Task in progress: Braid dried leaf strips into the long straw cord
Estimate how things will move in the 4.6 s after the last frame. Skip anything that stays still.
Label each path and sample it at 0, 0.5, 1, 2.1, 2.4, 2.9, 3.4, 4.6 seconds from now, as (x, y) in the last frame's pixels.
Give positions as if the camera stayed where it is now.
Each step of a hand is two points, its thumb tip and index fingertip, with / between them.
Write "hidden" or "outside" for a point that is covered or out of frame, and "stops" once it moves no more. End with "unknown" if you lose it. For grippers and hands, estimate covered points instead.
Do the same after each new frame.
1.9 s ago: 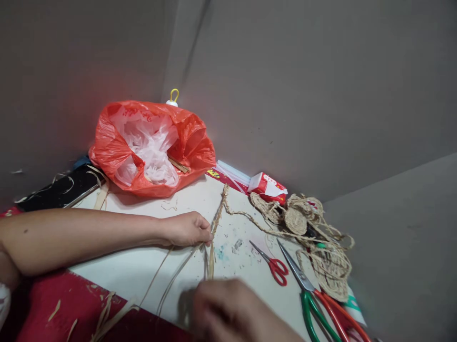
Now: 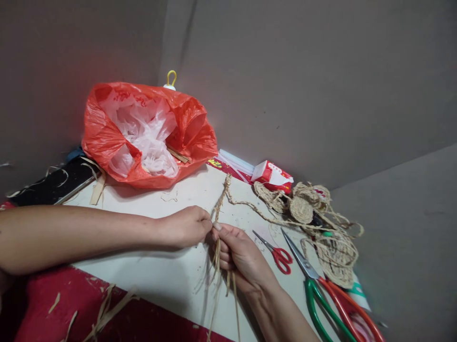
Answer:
left hand: (210, 225)/(213, 238) (213, 231)/(209, 246) (213, 232)/(204, 237) (223, 236)/(218, 249) (223, 237)/(218, 250) (217, 227)/(209, 237) (197, 256)/(203, 254) (216, 235)/(207, 242)
right hand: (214, 224)/(217, 240) (211, 233)/(212, 247) (217, 238)/(225, 258) (214, 222)/(218, 244) (215, 225)/(223, 250) (218, 225)/(230, 247) (209, 226)/(214, 248) (210, 241)/(222, 255)

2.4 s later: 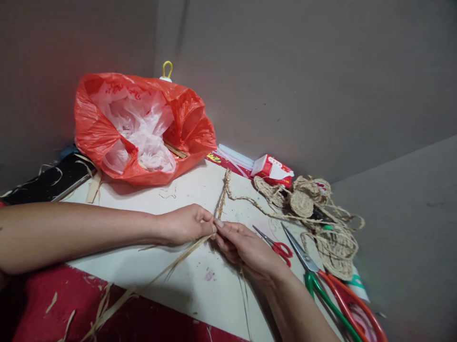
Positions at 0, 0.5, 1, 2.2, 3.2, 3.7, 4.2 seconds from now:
left hand: (222, 233)/(217, 246) (216, 223)/(208, 233) (196, 252)/(202, 249) (215, 231)/(206, 238) (221, 234)/(211, 240) (222, 231)/(215, 245) (221, 235)/(214, 243)
right hand: (214, 221)/(223, 245) (217, 221)/(230, 242) (207, 222)/(213, 244) (209, 236)/(221, 250) (182, 295)/(194, 311) (211, 219)/(208, 235) (215, 223)/(225, 244)

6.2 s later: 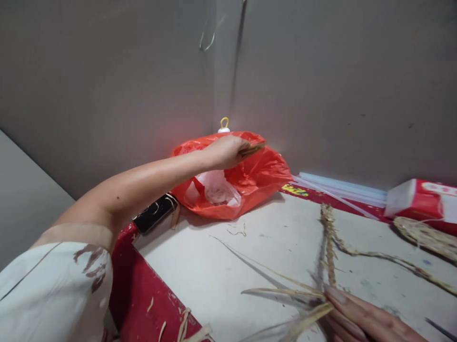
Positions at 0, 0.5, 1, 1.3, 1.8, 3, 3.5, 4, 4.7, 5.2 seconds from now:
braided straw cord: hidden hidden (336, 267) (331, 267) (332, 261) hidden hidden (342, 257) (347, 255) (351, 253)
wide dried leaf husk: (234, 187) (234, 187) (234, 187) (234, 187) (234, 187) (234, 187) (234, 187) (234, 187) (234, 187) (237, 202)
short flat leaf scrap: (176, 217) (176, 217) (176, 217) (176, 217) (185, 275) (195, 279) (212, 307) (206, 270) (199, 231) (199, 231)
bunch of thin leaf scraps: (191, 332) (191, 332) (191, 332) (191, 332) (190, 336) (207, 246) (232, 281) (192, 245) (205, 227) (205, 227)
left hand: (245, 159)/(241, 163) (208, 173)/(213, 178) (179, 221)/(168, 224) (171, 227)/(171, 229) outside (197, 263)/(204, 249) (214, 295)/(222, 289) (181, 247)/(183, 250) (217, 180)/(222, 183) (259, 169)/(256, 166)

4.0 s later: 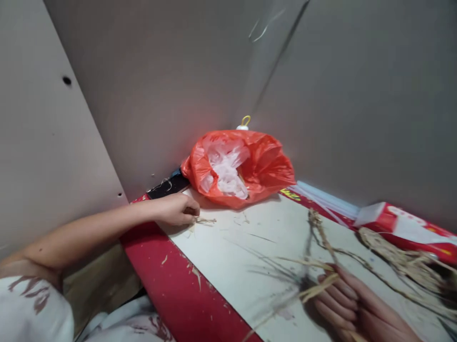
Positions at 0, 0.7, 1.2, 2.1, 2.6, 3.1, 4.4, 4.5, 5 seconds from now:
braided straw cord: (326, 242) (332, 241) (337, 239) (341, 240) stops
wide dried leaf husk: (245, 179) (245, 179) (247, 192) (253, 227) (277, 245) (281, 253) (258, 176) stops
narrow dried leaf strip: hidden hidden hidden hidden hidden hidden (315, 297) (315, 300) (313, 278)
short flat leaf scrap: (212, 240) (206, 210) stops
bunch of thin leaf scraps: (203, 220) (221, 203) stops
left hand: (196, 220)/(197, 223) (241, 168)/(243, 172) (271, 168)/(267, 164) (300, 226)/(292, 216) (330, 254)/(315, 235) (334, 264)/(319, 241) (306, 286)/(324, 302) (312, 286)/(323, 299) (287, 292)/(319, 321)

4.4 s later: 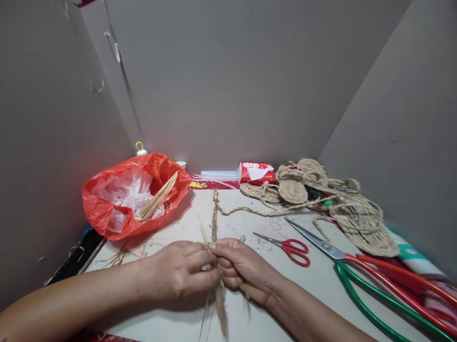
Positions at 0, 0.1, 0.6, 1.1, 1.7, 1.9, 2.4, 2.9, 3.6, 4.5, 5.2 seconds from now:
braided straw cord: (214, 222) (215, 221) (215, 221) (215, 220) (211, 222) (211, 223) (209, 224) (208, 224) (208, 225) (206, 227) (210, 228)
narrow dried leaf strip: (216, 285) (217, 287) (209, 269) (179, 243) (199, 246) (200, 247) (199, 249) (202, 252) (214, 276) (203, 266) hidden
left hand: (207, 282)/(224, 282) (209, 278)/(224, 280) (196, 302)/(219, 310) (150, 240)/(165, 232) (189, 249)/(187, 258) (188, 254)/(188, 261) (202, 261)/(207, 232) (210, 246)/(208, 251) (209, 246)/(201, 253) (202, 246)/(201, 254) (213, 271)/(213, 264)
right hand: (209, 243)/(223, 257) (209, 244)/(223, 256) (208, 243)/(215, 258) (208, 243)/(208, 257) (209, 242)/(208, 258) (208, 243)/(206, 258) (209, 244)/(215, 261) (209, 244)/(214, 262) (207, 246)/(226, 263) (205, 246)/(219, 268) (207, 248)/(221, 267)

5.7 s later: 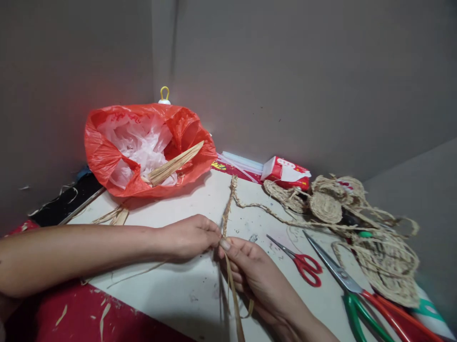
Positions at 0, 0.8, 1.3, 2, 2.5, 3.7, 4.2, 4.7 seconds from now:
left hand: (221, 243)/(223, 256) (231, 240)/(216, 247) (228, 245)/(217, 259) (229, 245)/(217, 254) (229, 249)/(219, 255) (203, 280)/(210, 280) (221, 247)/(222, 260) (219, 246)/(221, 262)
right hand: (220, 238)/(223, 258) (222, 245)/(214, 255) (218, 248)/(214, 271) (212, 310)/(231, 327) (223, 235)/(232, 261) (217, 241)/(220, 261) (221, 241)/(225, 260) (220, 248)/(222, 264)

